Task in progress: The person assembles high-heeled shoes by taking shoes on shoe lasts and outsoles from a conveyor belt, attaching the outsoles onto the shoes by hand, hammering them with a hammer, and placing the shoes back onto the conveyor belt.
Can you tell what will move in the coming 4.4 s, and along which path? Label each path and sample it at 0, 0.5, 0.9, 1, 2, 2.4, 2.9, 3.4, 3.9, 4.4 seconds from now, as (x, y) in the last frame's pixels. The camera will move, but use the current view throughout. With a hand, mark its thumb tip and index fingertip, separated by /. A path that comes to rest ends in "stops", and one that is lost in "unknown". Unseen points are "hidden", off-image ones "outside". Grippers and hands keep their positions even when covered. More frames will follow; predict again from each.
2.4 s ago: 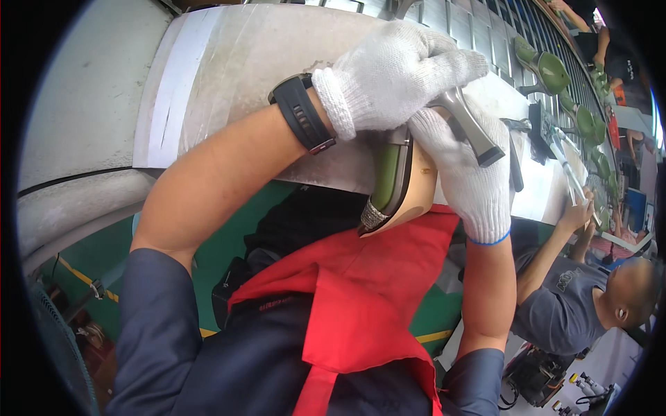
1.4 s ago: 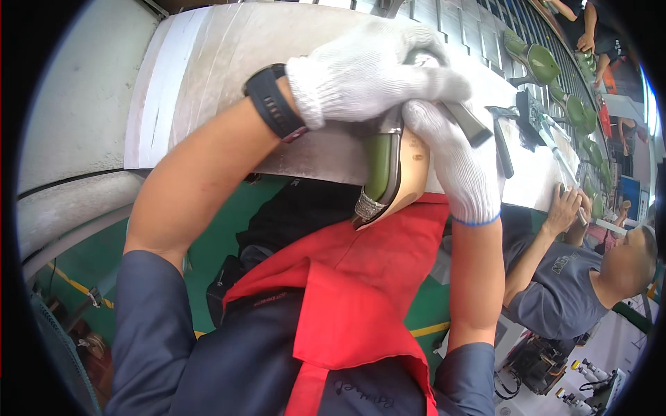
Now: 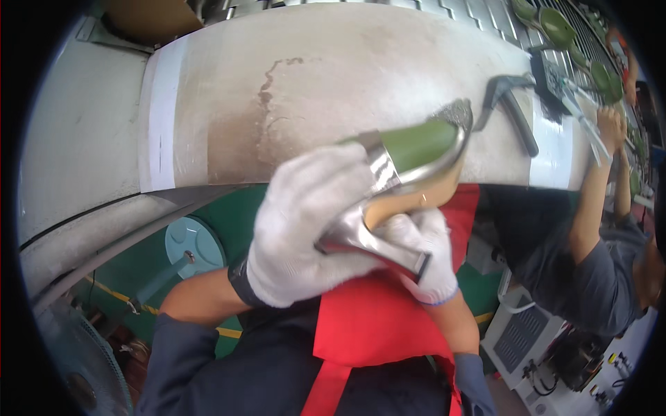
silver high-heeled shoe on green last: (390, 182) (414, 201) (420, 192) (419, 190) (435, 186) (397, 112) (416, 100) (428, 94) (425, 94) (423, 98)
dark cobbler's hammer: (510, 104) (510, 104) (510, 104) (510, 104) (510, 104) (510, 104) (517, 151) (515, 128) (521, 108) (522, 82)
left hand: (372, 241)/(363, 170) (405, 195)/(423, 140) (404, 196)/(423, 134) (403, 192)/(421, 130) (419, 192)/(435, 129) (400, 106)/(408, 59) (418, 100)/(448, 47) (405, 116)/(446, 58) (400, 124)/(440, 50) (396, 125)/(440, 49)
right hand: (389, 213)/(383, 185) (381, 243)/(372, 204) (360, 254)/(363, 212) (365, 246)/(367, 208) (383, 238)/(385, 199) (467, 143)/(467, 128) (490, 129)/(494, 100) (487, 124)/(487, 92) (490, 117)/(488, 82) (494, 82)/(481, 67)

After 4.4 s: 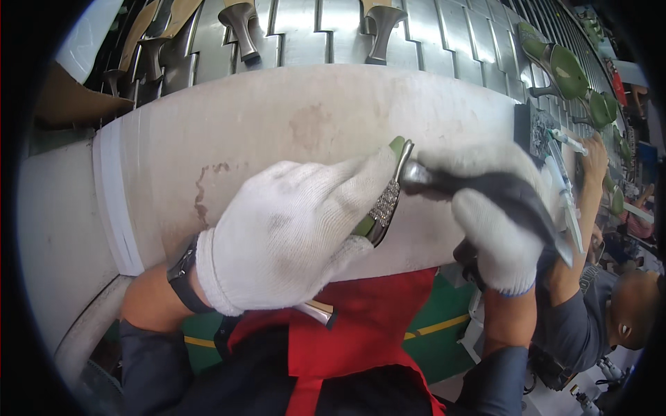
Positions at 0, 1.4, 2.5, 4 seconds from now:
silver high-heeled shoe on green last: (364, 224) (340, 231) (336, 234) (372, 220)
dark cobbler's hammer: (494, 196) (373, 325) (371, 332) (491, 247)
left hand: (337, 242)/(391, 159) (345, 197)/(357, 156) (323, 218)/(333, 184) (380, 229)/(381, 138)
right hand: (456, 201)/(447, 161) (335, 305)/(342, 290) (331, 308)/(335, 290) (511, 271)/(506, 218)

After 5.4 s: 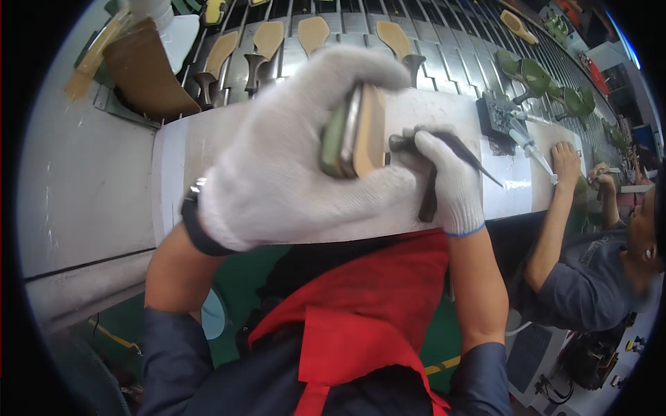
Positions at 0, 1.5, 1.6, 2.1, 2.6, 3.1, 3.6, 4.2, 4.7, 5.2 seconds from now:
silver high-heeled shoe on green last: (352, 133) (308, 186) (311, 185) (309, 185) (314, 185) (315, 184) (317, 187) (322, 188) (326, 190) (326, 195)
dark cobbler's hammer: (439, 156) (453, 236) (450, 236) (429, 285) (403, 321) (428, 278) (447, 233) (424, 168) (415, 157) (405, 148)
left hand: (383, 163)/(373, 43) (332, 226)/(342, 205) (334, 226)/(342, 207) (340, 230)/(345, 209) (340, 225)/(346, 201) (342, 229)/(345, 218) (344, 228)/(344, 218) (324, 228)/(328, 179) (323, 210)/(320, 140) (317, 228)/(325, 138)
right hand: (427, 136)/(416, 128) (404, 249)/(413, 208) (393, 250)/(394, 211) (372, 277)/(376, 257) (361, 316)/(360, 297) (370, 259)/(377, 234) (387, 225)/(398, 202) (407, 104)/(386, 123) (400, 98)/(385, 109) (380, 95)/(372, 113)

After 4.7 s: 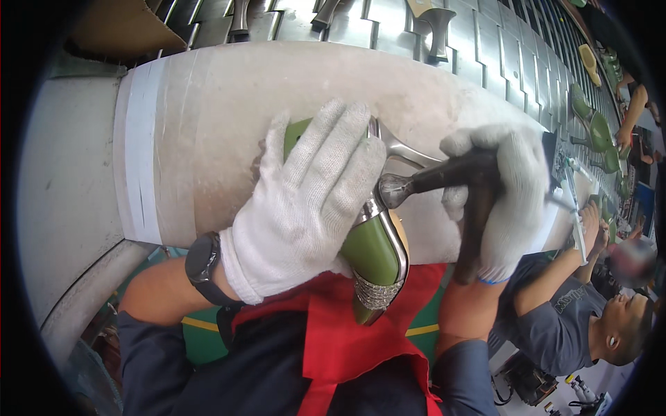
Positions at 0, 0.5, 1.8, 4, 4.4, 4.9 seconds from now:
silver high-heeled shoe on green last: (364, 208) (361, 210) (368, 204) (554, 60) stops
dark cobbler's hammer: (473, 182) (469, 167) (458, 274) (501, 178) stops
tan outsole with silver heel: (433, 23) (433, 23) (433, 23) (521, 39) (487, 56) (505, 59)
left hand: (345, 214)/(376, 141) (331, 230)/(387, 142) (356, 230)/(407, 196) (519, 74)/(523, 69) outside outside
right hand: (514, 135)/(478, 126) (500, 126)/(464, 129) (510, 296)/(494, 264) (527, 69)/(520, 59) (499, 85)/(506, 69) (512, 75)/(520, 62)

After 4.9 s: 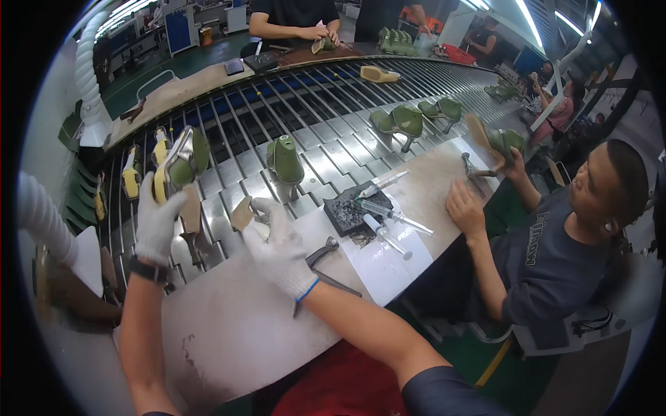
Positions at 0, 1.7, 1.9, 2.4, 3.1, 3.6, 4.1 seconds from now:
tan outsole with silver heel: (248, 216) outside outside outside outside outside outside
yellow-bottomed silver shoe on green last: (179, 161) outside outside hidden hidden hidden hidden
left hand: (183, 195)/(161, 171) (171, 386)/(174, 351) (189, 410)/(194, 373) outside/(199, 393) outside/(195, 398) outside (140, 412)/(189, 382)
right hand: (251, 225)/(257, 204) outside/(281, 415) outside outside outside outside outside

